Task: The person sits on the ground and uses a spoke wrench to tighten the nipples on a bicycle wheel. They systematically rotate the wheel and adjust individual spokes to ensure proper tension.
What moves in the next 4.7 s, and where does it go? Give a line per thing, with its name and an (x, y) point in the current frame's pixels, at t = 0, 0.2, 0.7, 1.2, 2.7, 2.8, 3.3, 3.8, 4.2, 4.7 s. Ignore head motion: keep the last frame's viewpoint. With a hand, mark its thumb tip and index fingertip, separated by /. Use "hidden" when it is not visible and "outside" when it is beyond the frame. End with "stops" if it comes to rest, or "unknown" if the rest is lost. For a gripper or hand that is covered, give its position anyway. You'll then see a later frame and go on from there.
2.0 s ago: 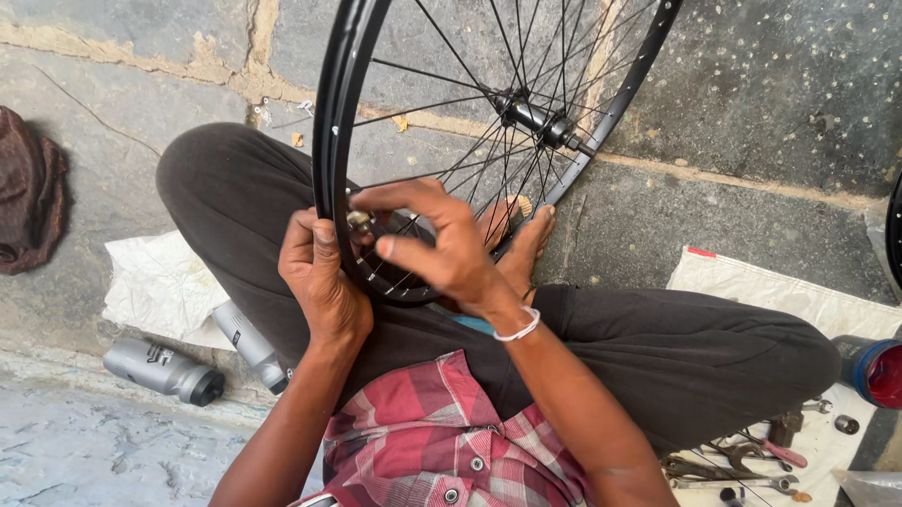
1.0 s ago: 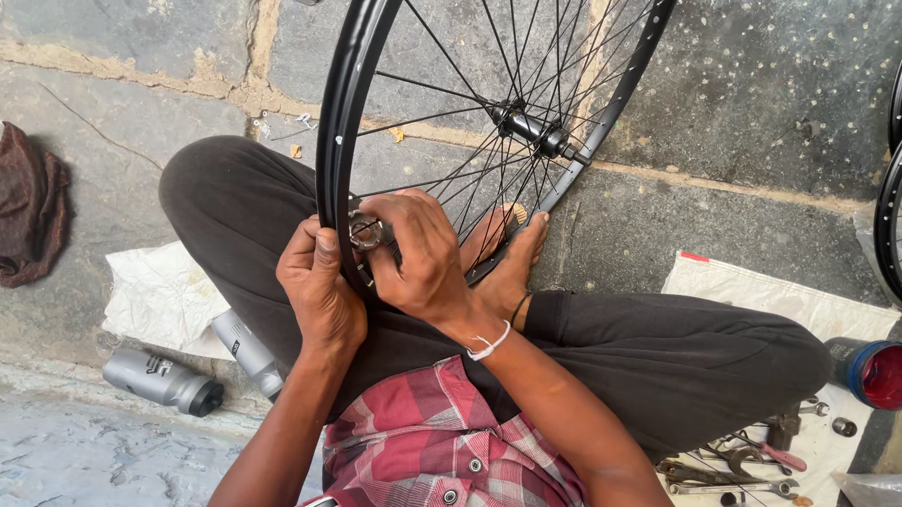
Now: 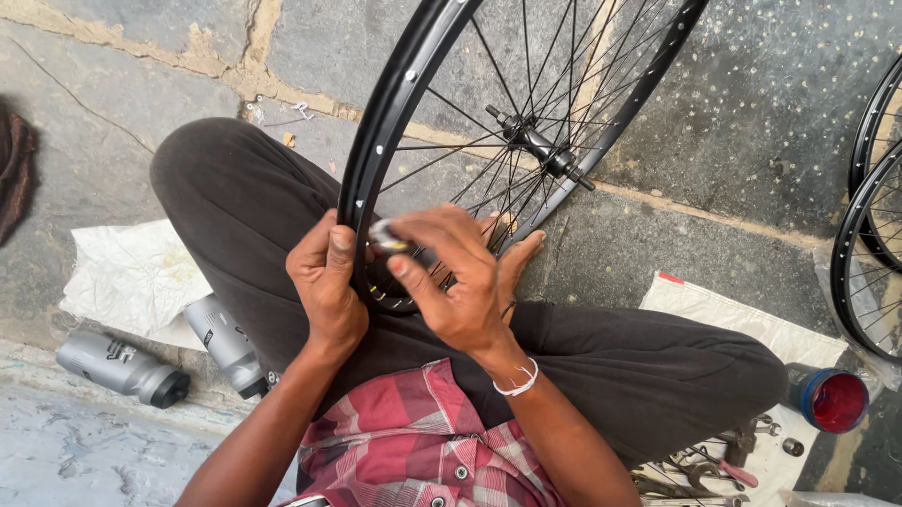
black spoked bicycle wheel: (531, 139) (522, 142) (522, 138) (525, 139) (539, 139) (541, 145) (543, 143) (547, 143) (549, 146) (555, 149)
round metal spoke wrench: (389, 237) (370, 235) (378, 235) (377, 238) (367, 177) (361, 185) (365, 189) (365, 189) (369, 192) (376, 191)
left hand: (342, 224)/(370, 236) (333, 226)/(353, 227) (334, 229)/(349, 229) (332, 231)/(346, 226) (309, 176)/(336, 197) (313, 182)/(335, 185) (318, 184)/(338, 185) (325, 181)/(338, 181) (326, 185)/(342, 186) (340, 192)/(357, 187)
right hand: (391, 262)/(398, 223) (381, 261)/(378, 218) (377, 251)/(388, 199) (376, 251)/(374, 190) (379, 226)/(369, 155) (369, 220)/(355, 155) (378, 213)/(382, 181) (365, 201)/(361, 131) (366, 225)/(365, 162) (386, 213)/(387, 189)

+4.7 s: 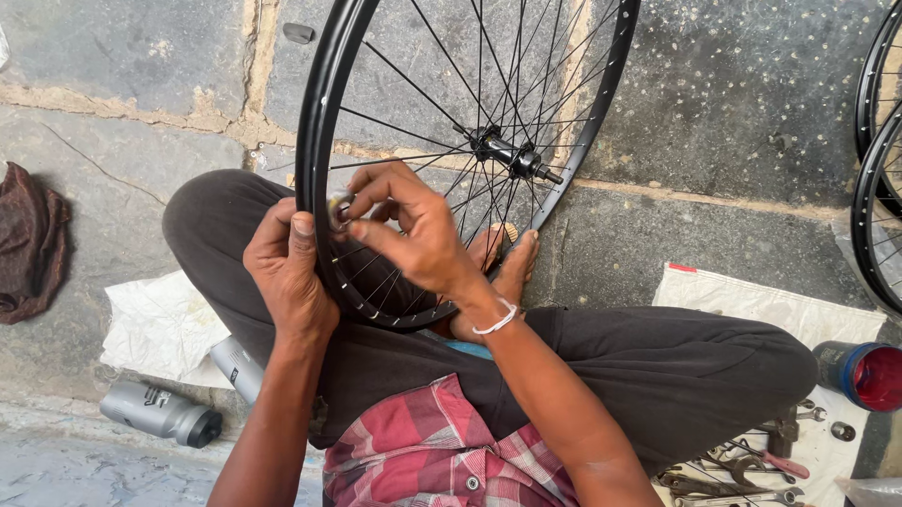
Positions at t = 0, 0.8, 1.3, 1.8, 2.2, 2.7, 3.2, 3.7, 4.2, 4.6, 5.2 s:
round metal spoke wrench: (340, 210) (395, 205) (366, 238) (351, 234) (363, 230) (363, 236) (359, 236) (393, 212) (353, 238) stops
left hand: (302, 213)/(323, 208) (319, 218)/(352, 243) (325, 237)/(340, 225) (320, 230)/(340, 227) (320, 233)/(340, 228) (324, 235)/(342, 226) (327, 238)/(355, 220) (299, 161)/(329, 210) (317, 233)/(333, 241) (313, 233)/(323, 232) (461, 462)/(468, 438)
right hand: (353, 229)/(350, 207) (386, 225)/(399, 190) (375, 246)/(374, 208) (374, 258)/(368, 238) (371, 243)/(383, 227) (368, 243)/(358, 202) (363, 258)/(372, 246) (381, 228)/(399, 208) (365, 263)/(352, 216) (357, 262)/(349, 219) (364, 253)/(362, 232)

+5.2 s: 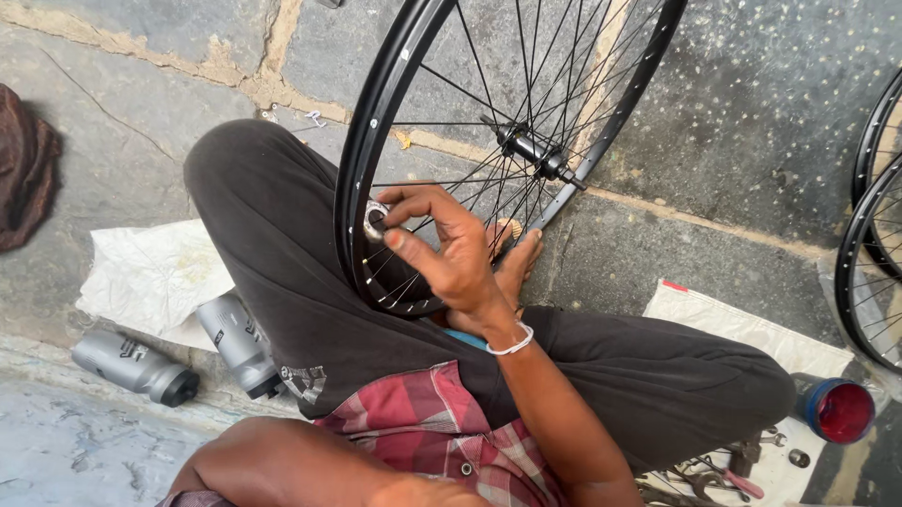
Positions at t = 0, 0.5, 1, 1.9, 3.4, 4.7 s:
black spoked bicycle wheel: (527, 146) (532, 156) (544, 159) (534, 161) (533, 147) (535, 151)
round metal spoke wrench: (376, 220) (376, 226) (384, 228) (459, 204) (393, 228) (389, 235)
left hand: (467, 460)/(478, 437) (354, 276)/(337, 260) (347, 226)/(358, 221) (359, 174)/(384, 218) (351, 222)/(370, 224) (355, 222)/(372, 222)
right hand: (389, 240)/(389, 219) (383, 243)/(381, 200) (382, 241)/(378, 204) (446, 226)/(477, 196) (393, 241)/(410, 215) (407, 267)/(394, 222)

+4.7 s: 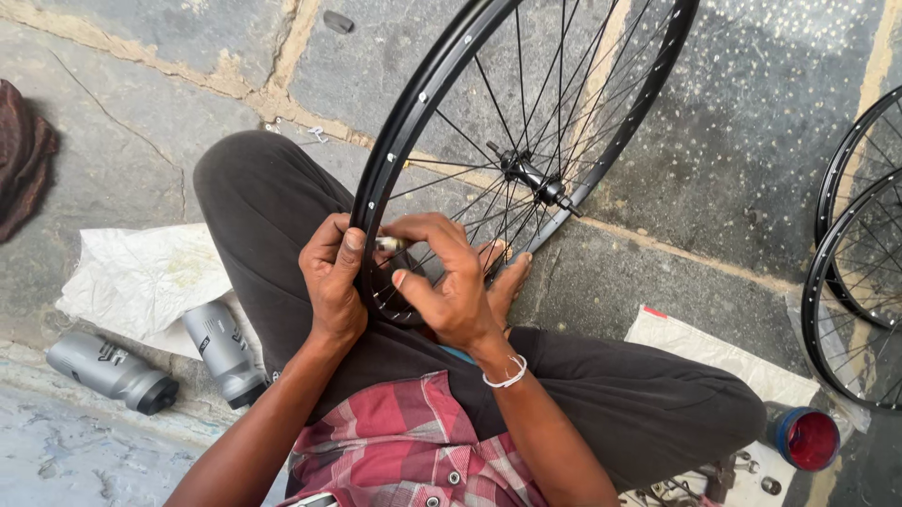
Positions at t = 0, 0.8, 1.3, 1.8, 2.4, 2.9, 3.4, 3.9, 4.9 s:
black spoked bicycle wheel: (527, 172) (518, 175) (538, 180) (537, 179) (537, 185) (544, 183) (533, 177) (522, 177) (535, 176)
round metal spoke wrench: (386, 245) (403, 219) (374, 235) (374, 229) (380, 231) (385, 234) (409, 208) (380, 230) (385, 231)
left hand: (353, 231)/(368, 233) (342, 189)/(361, 215) (337, 225)/(347, 223) (337, 227)/(344, 225) (342, 225)/(347, 227) (325, 194)/(340, 190) (355, 171)/(363, 208) (342, 225)/(365, 246) (337, 223)/(349, 230)
right hand: (402, 277)/(392, 232) (398, 236)/(410, 218) (387, 264)/(372, 208) (387, 243)/(395, 216) (389, 264)/(383, 218) (386, 258)/(389, 234) (407, 228)/(415, 210) (397, 257)/(391, 216) (389, 259)/(380, 208)

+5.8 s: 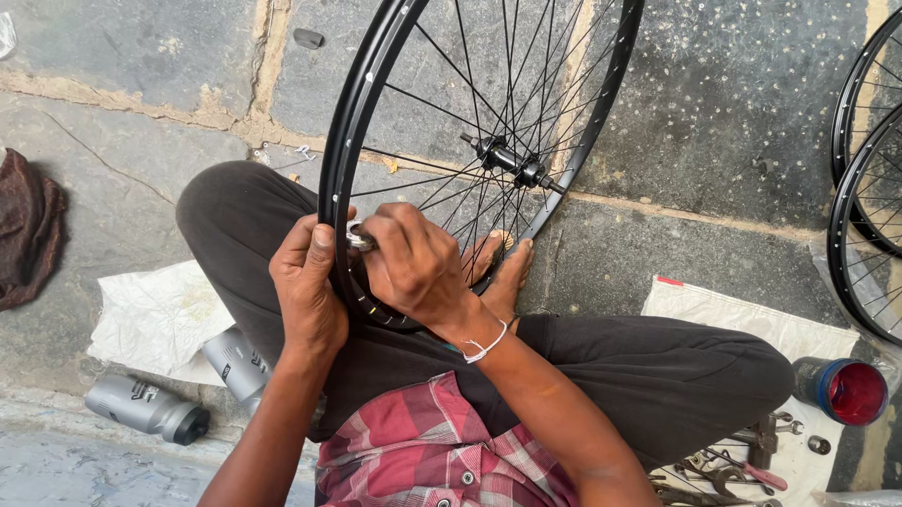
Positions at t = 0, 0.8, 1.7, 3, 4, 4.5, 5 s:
right hand: (372, 238)/(370, 221) (365, 256)/(375, 237) (366, 246)/(371, 222) (360, 235)/(369, 221) (374, 235)/(375, 209) (363, 252)/(376, 233) (364, 239)/(376, 219)

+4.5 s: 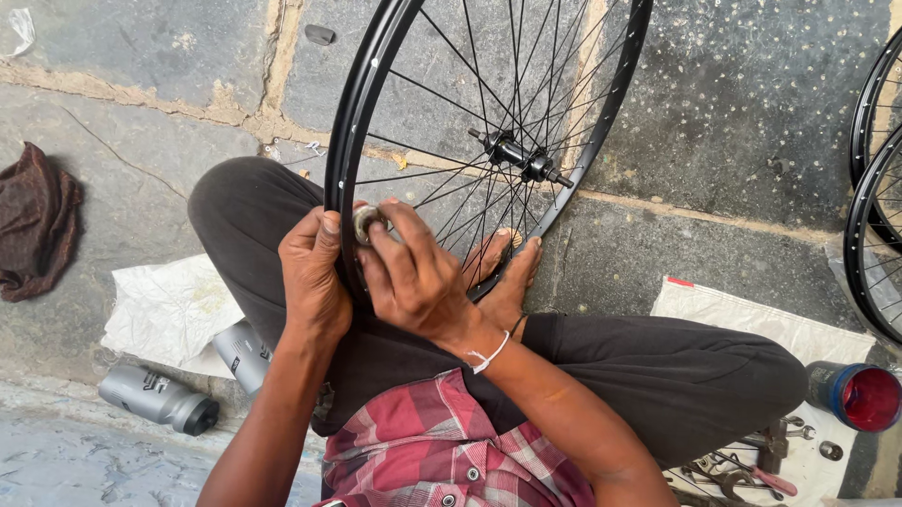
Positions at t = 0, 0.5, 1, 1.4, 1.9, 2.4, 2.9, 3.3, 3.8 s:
black spoked bicycle wheel: (513, 152) (512, 157) (500, 164) (521, 166) (530, 163) (521, 165) stops
round metal spoke wrench: (369, 224) (371, 234) (396, 214) (370, 226) (375, 223) (371, 231) (356, 223) (357, 228) (370, 227)
left hand: (330, 221)/(353, 218) (336, 225)/(362, 214) (314, 183)/(344, 215) (329, 224)/(339, 229) (328, 228)/(347, 215) (323, 233)/(336, 226) (311, 224)/(328, 236) (317, 226)/(331, 229) (317, 214)/(341, 218)
right hand: (369, 248)/(382, 229) (370, 235)/(383, 215) (384, 232)/(409, 206) (369, 257)/(365, 202) (382, 275)/(392, 227) (381, 256)/(388, 235) (368, 259)/(352, 190) (362, 260)/(355, 207) (369, 266)/(377, 222)

